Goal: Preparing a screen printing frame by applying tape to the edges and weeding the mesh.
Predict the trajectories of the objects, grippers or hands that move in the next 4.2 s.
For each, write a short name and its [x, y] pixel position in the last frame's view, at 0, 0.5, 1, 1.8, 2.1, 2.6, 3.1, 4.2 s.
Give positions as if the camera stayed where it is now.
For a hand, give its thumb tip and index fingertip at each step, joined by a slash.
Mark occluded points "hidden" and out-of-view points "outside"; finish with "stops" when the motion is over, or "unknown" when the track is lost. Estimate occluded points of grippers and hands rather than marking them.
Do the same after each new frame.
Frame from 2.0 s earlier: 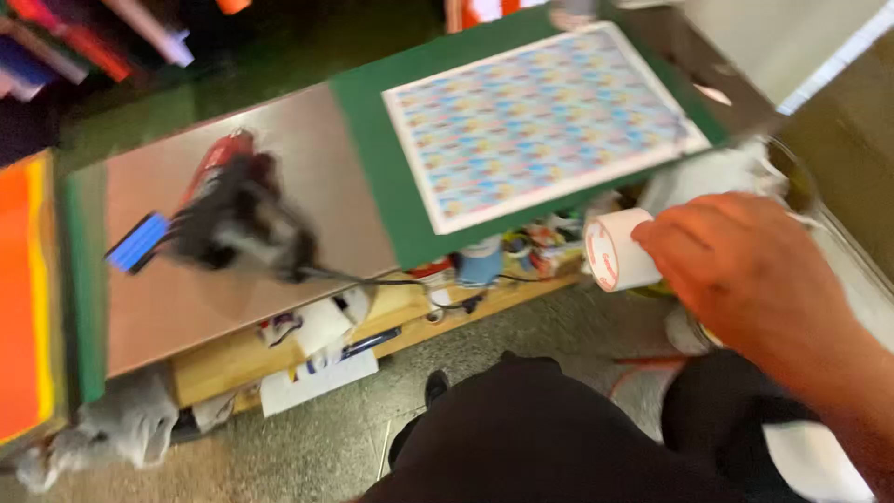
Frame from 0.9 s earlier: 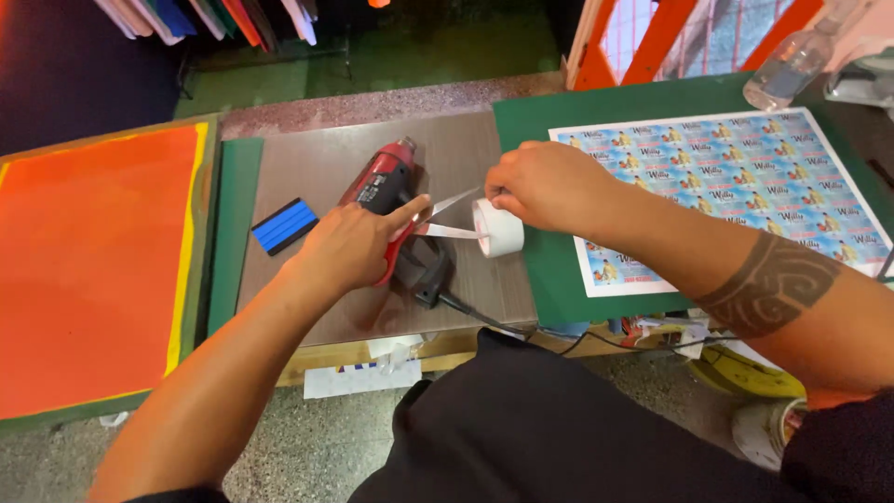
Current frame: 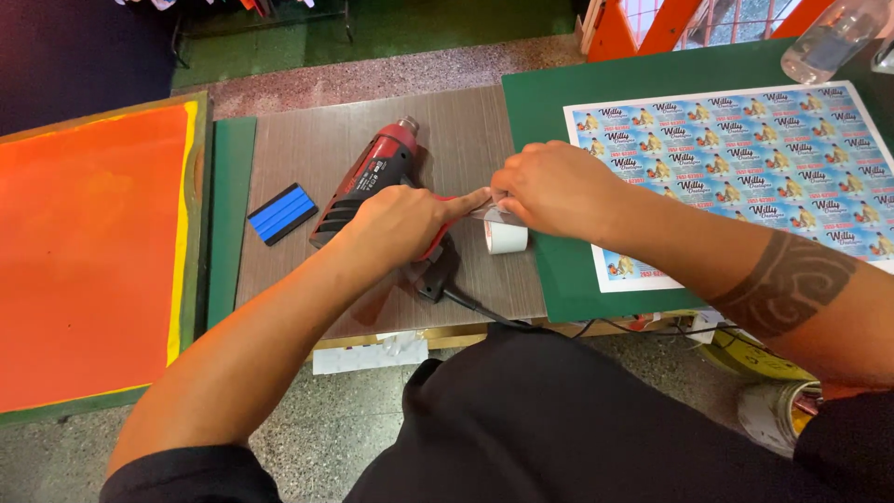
roll of clear tape: [506, 233] [509, 224] [509, 183] [525, 205] [529, 215] [422, 310] hidden hidden
red-handled scissors: [453, 217] [457, 212] [452, 128] [455, 155] [455, 155] [455, 155] hidden hidden
left hand: [422, 226]/[483, 193] [419, 223]/[483, 189] [441, 176]/[444, 140] [490, 193]/[484, 200] [502, 216]/[494, 223] [332, 416]/[339, 396] outside [56, 241]/[36, 260]
right hand: [507, 207]/[519, 203] [510, 200]/[517, 196] [632, 144]/[661, 80] [748, 235]/[695, 164] [670, 265]/[620, 202] [412, 454]/[356, 376] [165, 471]/[117, 423] [79, 259]/[76, 256]

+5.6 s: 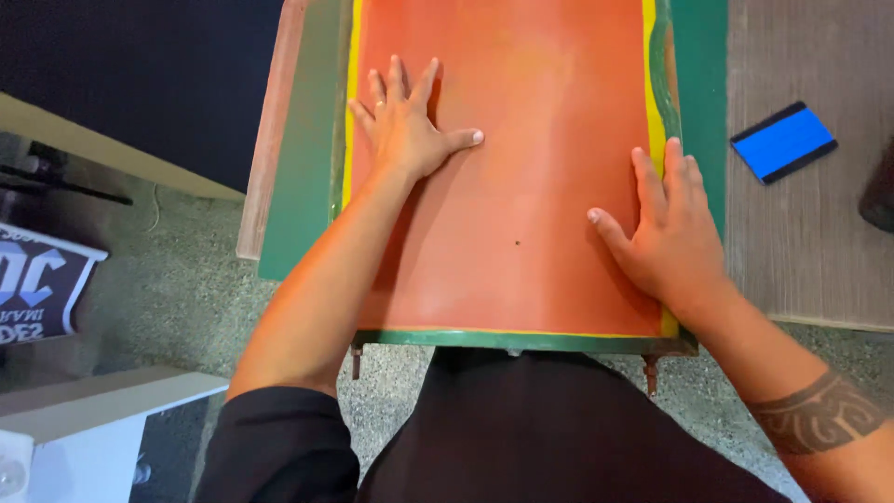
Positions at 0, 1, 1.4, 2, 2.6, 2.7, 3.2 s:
green screen printing frame with orange mesh: [506, 137] [506, 137] [506, 137] [503, 161] [495, 158] [474, 171] [429, 200]
left hand: [480, 142]/[434, 67] [479, 153]/[435, 55] [503, 140]/[499, 81] [312, 90]/[302, 113] [383, 172]/[351, 137] [366, 178]/[336, 150] [297, 318]/[312, 320]
right hand: [595, 222]/[639, 154] [594, 218]/[645, 144] [594, 224]/[631, 156] [626, 201]/[681, 144] [631, 195]/[657, 153] [621, 194]/[641, 154] [619, 284]/[640, 250]

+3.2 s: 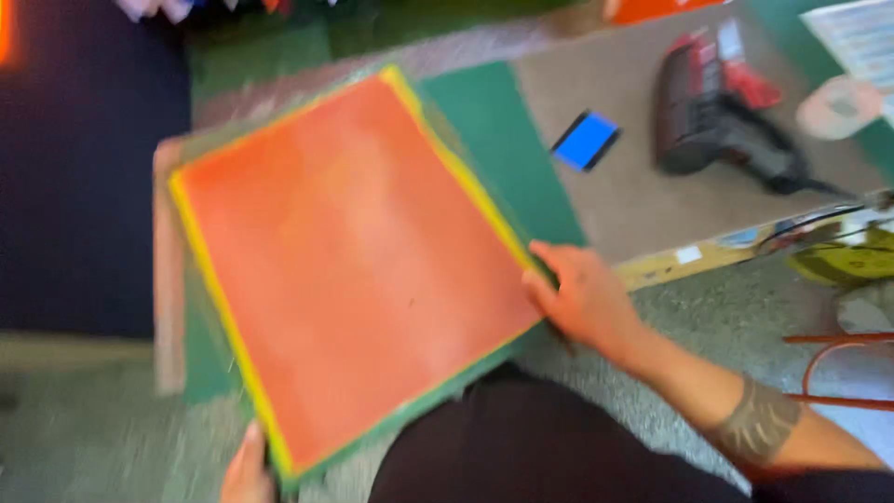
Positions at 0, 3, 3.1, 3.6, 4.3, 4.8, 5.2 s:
roll of clear tape: [840, 108] [840, 108] [840, 108] [840, 108] [868, 81] [739, 228] [773, 224]
green screen printing frame with orange mesh: [349, 258] [360, 219] [365, 230] [323, 223] [308, 237] stops
left hand: [251, 418]/[269, 417] [156, 375]/[160, 414] [163, 371]/[171, 408] unknown
right hand: [527, 267]/[533, 235] [530, 181]/[549, 211] [530, 183]/[549, 217] [507, 189]/[536, 206] [854, 120]/[836, 125] [786, 305]/[796, 298] [792, 253]/[780, 196]

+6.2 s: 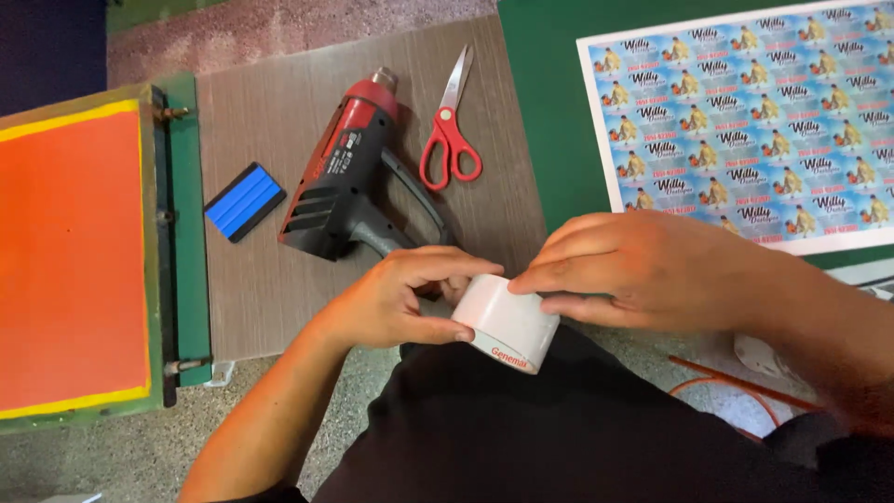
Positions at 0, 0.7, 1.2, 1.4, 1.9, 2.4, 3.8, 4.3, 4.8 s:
roll of clear tape: [506, 323] [530, 271] [534, 293] [544, 299] [541, 293] [550, 300] [533, 186] stops
red-handled scissors: [447, 119] [449, 115] [468, 86] [450, 101] [435, 317] [495, 300] [262, 421] outside outside
left hand: [473, 338]/[500, 270] [451, 158]/[452, 137] [448, 127]/[454, 85] [411, 137]/[430, 96] [374, 348]/[445, 293] [462, 337]/[513, 275] [297, 472]/[239, 388] outside outside
right hand: [550, 311]/[513, 288] [558, 288]/[536, 266] [549, 282]/[538, 272] [560, 284]/[556, 274] [574, 257]/[579, 268] [548, 274]/[561, 264] [265, 460]/[233, 386] outside outside

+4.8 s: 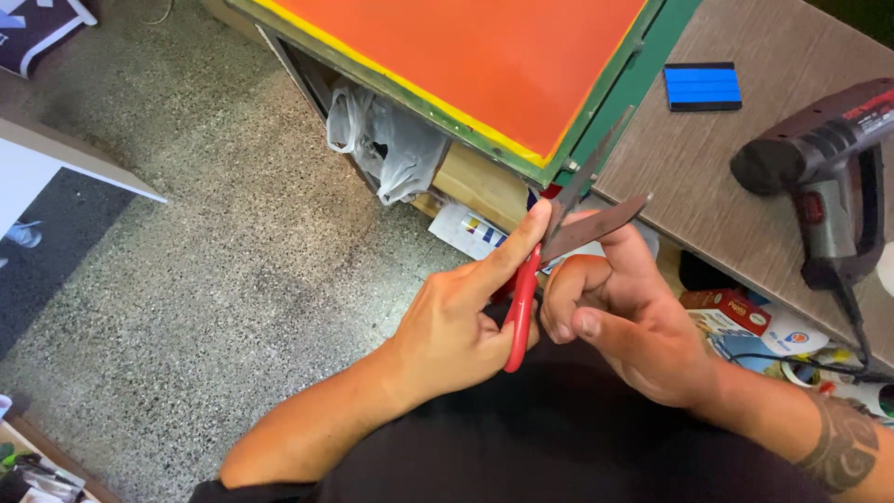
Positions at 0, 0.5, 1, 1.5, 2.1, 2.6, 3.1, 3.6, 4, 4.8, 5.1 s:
red-handled scissors: [536, 256] [543, 251] [502, 242] [332, 278] [138, 192] outside outside outside [61, 3] outside outside
left hand: [527, 321]/[537, 209] [538, 309]/[540, 202] [503, 300]/[498, 194] [351, 316]/[341, 231] [180, 188]/[214, 200] outside [108, 1]/outside [117, 2]/outside [105, 17]/[116, 11] outside/[126, 10] outside
right hand: [578, 319]/[567, 218] [569, 318]/[566, 212] [519, 309]/[524, 205] [430, 205]/[421, 175] [307, 44]/[302, 28] [236, 3]/outside [199, 8]/outside [206, 8]/outside [187, 39]/[199, 31] [221, 34]/outside [222, 73]/[226, 39]

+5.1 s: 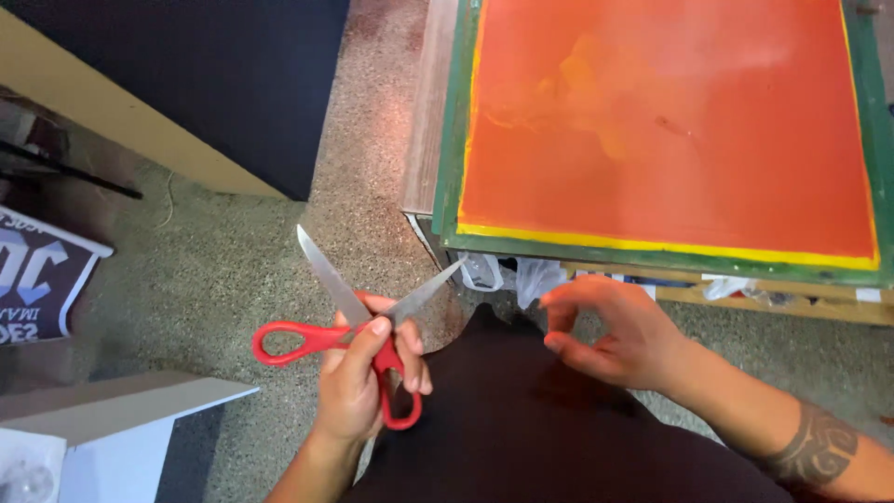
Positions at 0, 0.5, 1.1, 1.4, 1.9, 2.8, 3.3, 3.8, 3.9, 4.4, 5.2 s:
red-handled scissors: [372, 328] [400, 227] [433, 149] [433, 151] [432, 151] [426, 155] [409, 159] [433, 151] stops
left hand: [386, 324]/[396, 309] [416, 211]/[417, 197] [446, 144]/[451, 146] [444, 145]/[451, 145] [444, 145]/[450, 146] [437, 149]/[447, 148] [422, 153]/[431, 152] [446, 142]/[452, 144] stops
right hand: [550, 339]/[547, 306] [569, 240]/[564, 205] [559, 165]/[556, 97] [549, 143]/[537, 76] [541, 143]/[516, 92] [528, 130]/[483, 109] [557, 134]/[555, 55] [541, 120]/[530, 55] [534, 114]/[524, 52] [527, 116]/[517, 53] [519, 128]/[529, 119]

